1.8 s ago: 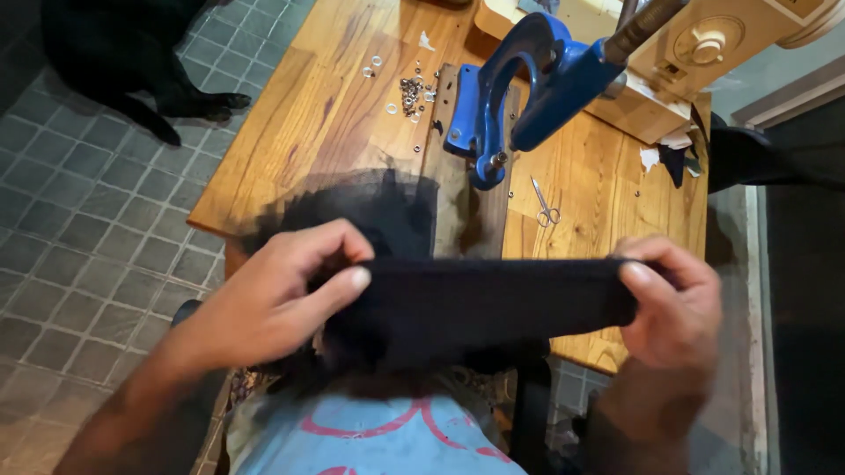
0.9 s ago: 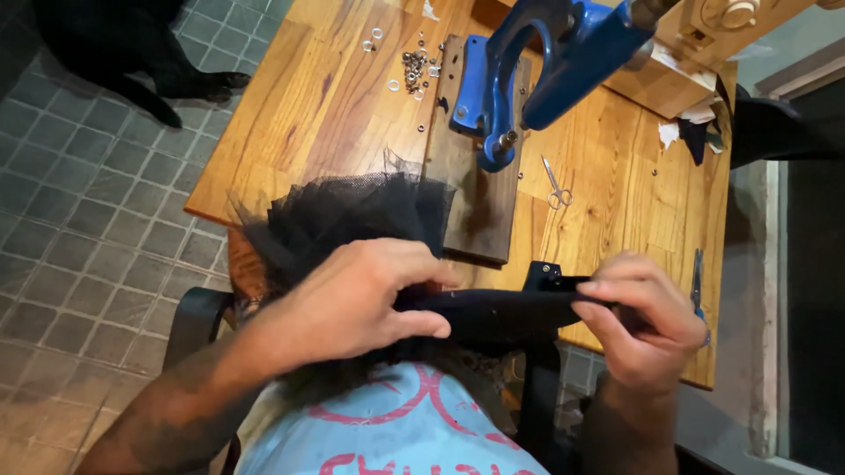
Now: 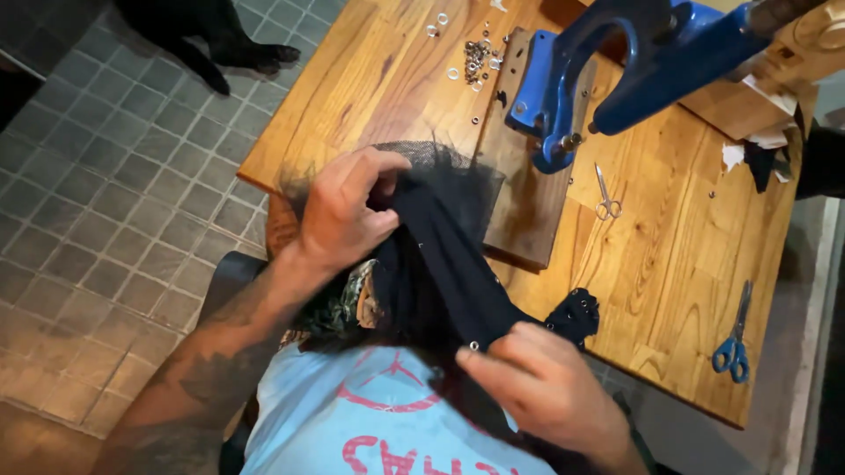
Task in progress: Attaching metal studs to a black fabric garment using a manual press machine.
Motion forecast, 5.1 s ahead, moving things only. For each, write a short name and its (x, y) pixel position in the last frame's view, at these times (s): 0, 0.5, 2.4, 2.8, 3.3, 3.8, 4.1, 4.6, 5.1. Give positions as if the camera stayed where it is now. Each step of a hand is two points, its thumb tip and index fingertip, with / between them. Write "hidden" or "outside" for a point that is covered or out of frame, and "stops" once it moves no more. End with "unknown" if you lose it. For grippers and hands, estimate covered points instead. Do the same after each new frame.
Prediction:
black garment with tulle and green ruffles: (422, 270) (460, 293) (416, 261) (405, 234) (408, 292) (427, 305) (424, 294) (429, 287) (433, 282)
left hand: (380, 208)/(405, 169) (422, 310)/(428, 276) outside (433, 7)/outside (373, 157)/(375, 156) (420, 211)/(411, 129) (478, 79)/(482, 32) (465, 72)/(473, 60) (479, 72)/(482, 62)
right hand: (478, 369)/(463, 353) (590, 292)/(597, 291) (571, 423)/(589, 401) (455, 343)/(490, 383) (658, 265)/(680, 304) (594, 225)/(644, 232) (573, 216)/(618, 224) (539, 222)/(563, 224) (533, 219)/(560, 223)

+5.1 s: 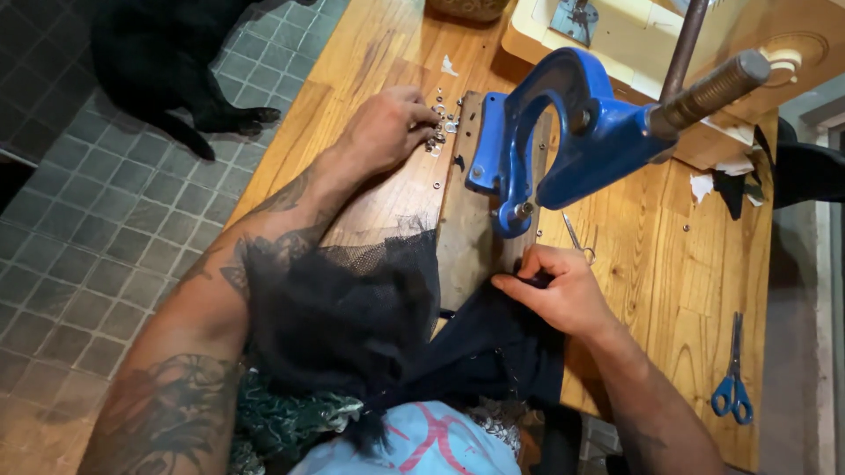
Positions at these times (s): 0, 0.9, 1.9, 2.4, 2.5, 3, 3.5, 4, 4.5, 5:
black garment with tulle and green ruffles: (403, 359) (401, 358) (415, 365) (434, 375) (434, 375) (435, 370) (428, 374) (436, 353) (431, 360) (431, 339)
left hand: (432, 137)/(434, 128) (449, 143)/(440, 139) (499, 181)/(514, 179) (527, 212)/(533, 202) (532, 217)/(538, 207) (528, 216)/(534, 199) (519, 239)/(522, 209) (463, 382)/(413, 327) (499, 273)/(501, 266) (516, 235)/(512, 236)
right hand: (498, 282)/(525, 285) (495, 280)/(531, 287) (494, 282)/(517, 285) (493, 286)/(518, 287) (494, 285)/(518, 287) (491, 285)/(516, 286) (506, 280)/(531, 283) (526, 261)/(560, 276) (525, 249)/(565, 256) (539, 233)/(572, 239)

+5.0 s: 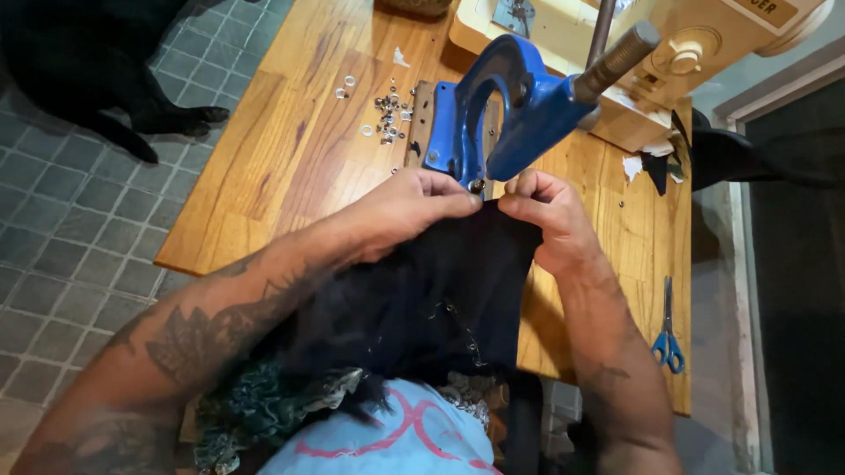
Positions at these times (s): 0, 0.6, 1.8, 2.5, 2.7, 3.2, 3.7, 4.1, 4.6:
black garment with tulle and green ruffles: (403, 310) (407, 308) (420, 322) (399, 352) (391, 348) (415, 305) (415, 302) (415, 300) (412, 295)
left hand: (476, 206)/(473, 208) (479, 197)/(478, 196) (476, 251)/(481, 225) (356, 374)/(345, 373) (315, 363)/(321, 340) (391, 241)/(380, 220) (495, 251)/(499, 219) (483, 211)/(480, 203) (475, 186)/(473, 189)
right hand: (497, 205)/(526, 208) (489, 200)/(516, 206) (487, 225)/(518, 226) (515, 260)/(545, 279) (592, 251)/(628, 275) (534, 211)/(565, 226) (500, 235)/(536, 234) (497, 205)/(533, 212) (492, 186)/(521, 196)

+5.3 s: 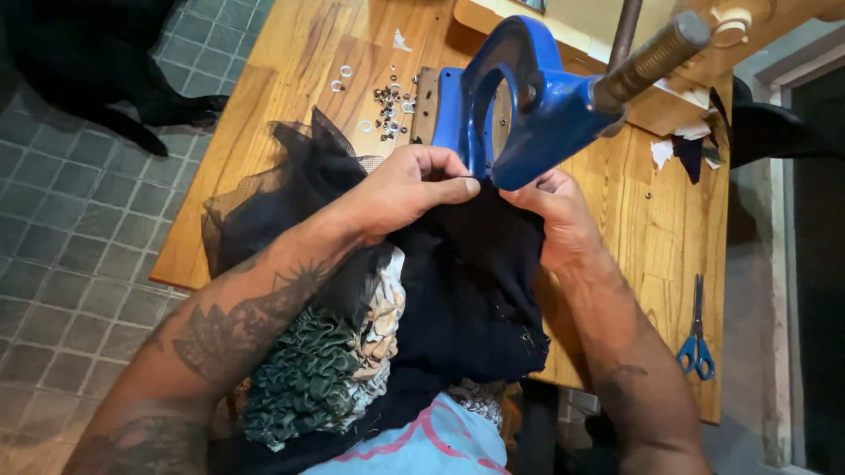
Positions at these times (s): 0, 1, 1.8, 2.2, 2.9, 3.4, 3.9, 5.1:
black garment with tulle and green ruffles: (407, 303) (407, 309) (411, 310) (409, 306) (404, 303) (398, 311) stops
small silver scissors: hidden hidden hidden hidden (533, 212) (524, 216) (528, 263) (486, 229)
left hand: (475, 191)/(471, 191) (483, 196)/(477, 190) (472, 195)/(466, 196) (478, 190)/(468, 191) (480, 195)/(468, 196) (481, 200)/(468, 202) (467, 193)/(448, 196) (468, 193)/(449, 197)
right hand: (492, 188)/(509, 188) (481, 195)/(520, 197) (495, 196)/(510, 201) (489, 194)/(495, 208) (528, 221)/(537, 214) (521, 224)/(525, 213) (560, 247)/(516, 229) (530, 211)/(510, 219)

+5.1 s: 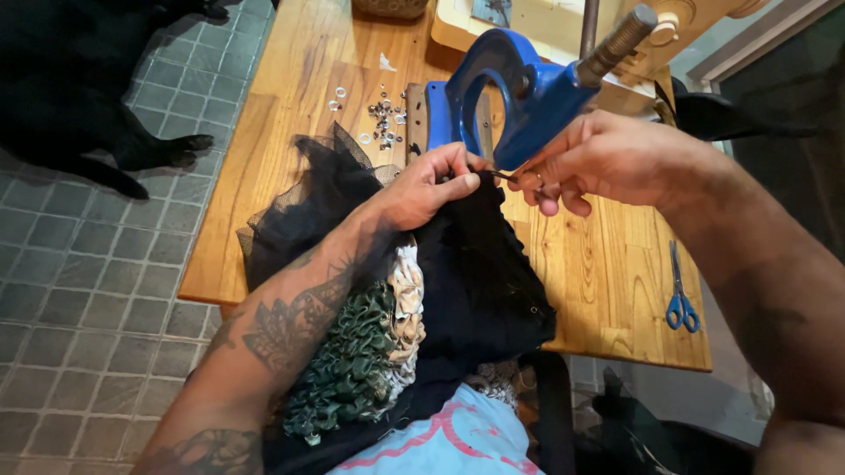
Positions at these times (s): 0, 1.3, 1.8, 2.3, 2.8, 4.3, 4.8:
small silver scissors: (518, 181) (517, 206) (501, 214) (499, 206) (525, 196) (489, 175) (493, 173)
left hand: (477, 179)/(460, 185) (482, 182)/(472, 184) (480, 182)/(470, 183) (482, 180)/(472, 184) (485, 187)/(473, 189) (488, 184)/(472, 186) (480, 172)/(481, 157)
right hand: (534, 184)/(517, 194) (528, 205)/(510, 197) (502, 234)/(497, 208) (508, 223)/(497, 204) (530, 219)/(528, 188) (496, 179)/(495, 182) (513, 193)/(498, 180)

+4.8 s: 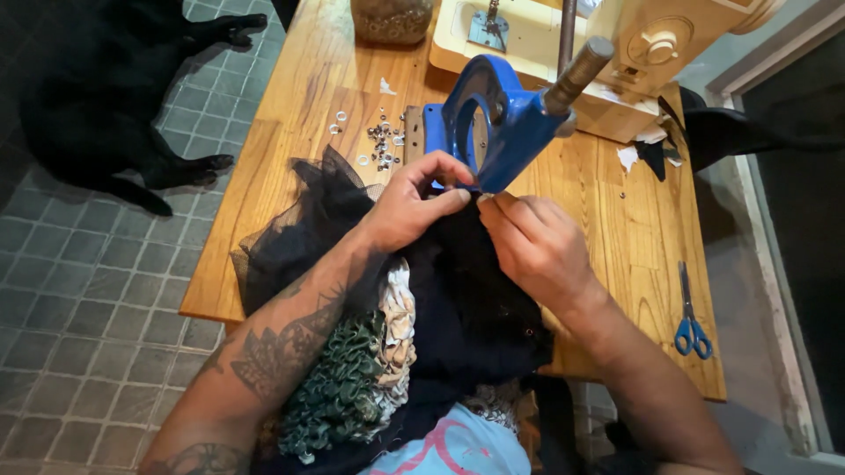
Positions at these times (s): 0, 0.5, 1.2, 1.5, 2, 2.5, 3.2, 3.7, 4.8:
small silver scissors: (485, 197) hidden hidden hidden hidden (526, 235) stops
metal lever handle of the blue press: (566, 37) (566, 37) (566, 37) (566, 37) (566, 37) (681, 88) (752, 119) (662, 186) hidden
left hand: (469, 197)/(470, 181) (471, 201)/(475, 187) (475, 187)/(473, 174) (481, 211)/(479, 186) (480, 206)/(480, 188) (478, 207)/(479, 189) (473, 206)/(474, 187) (478, 216)/(480, 171) (442, 178)/(453, 196)

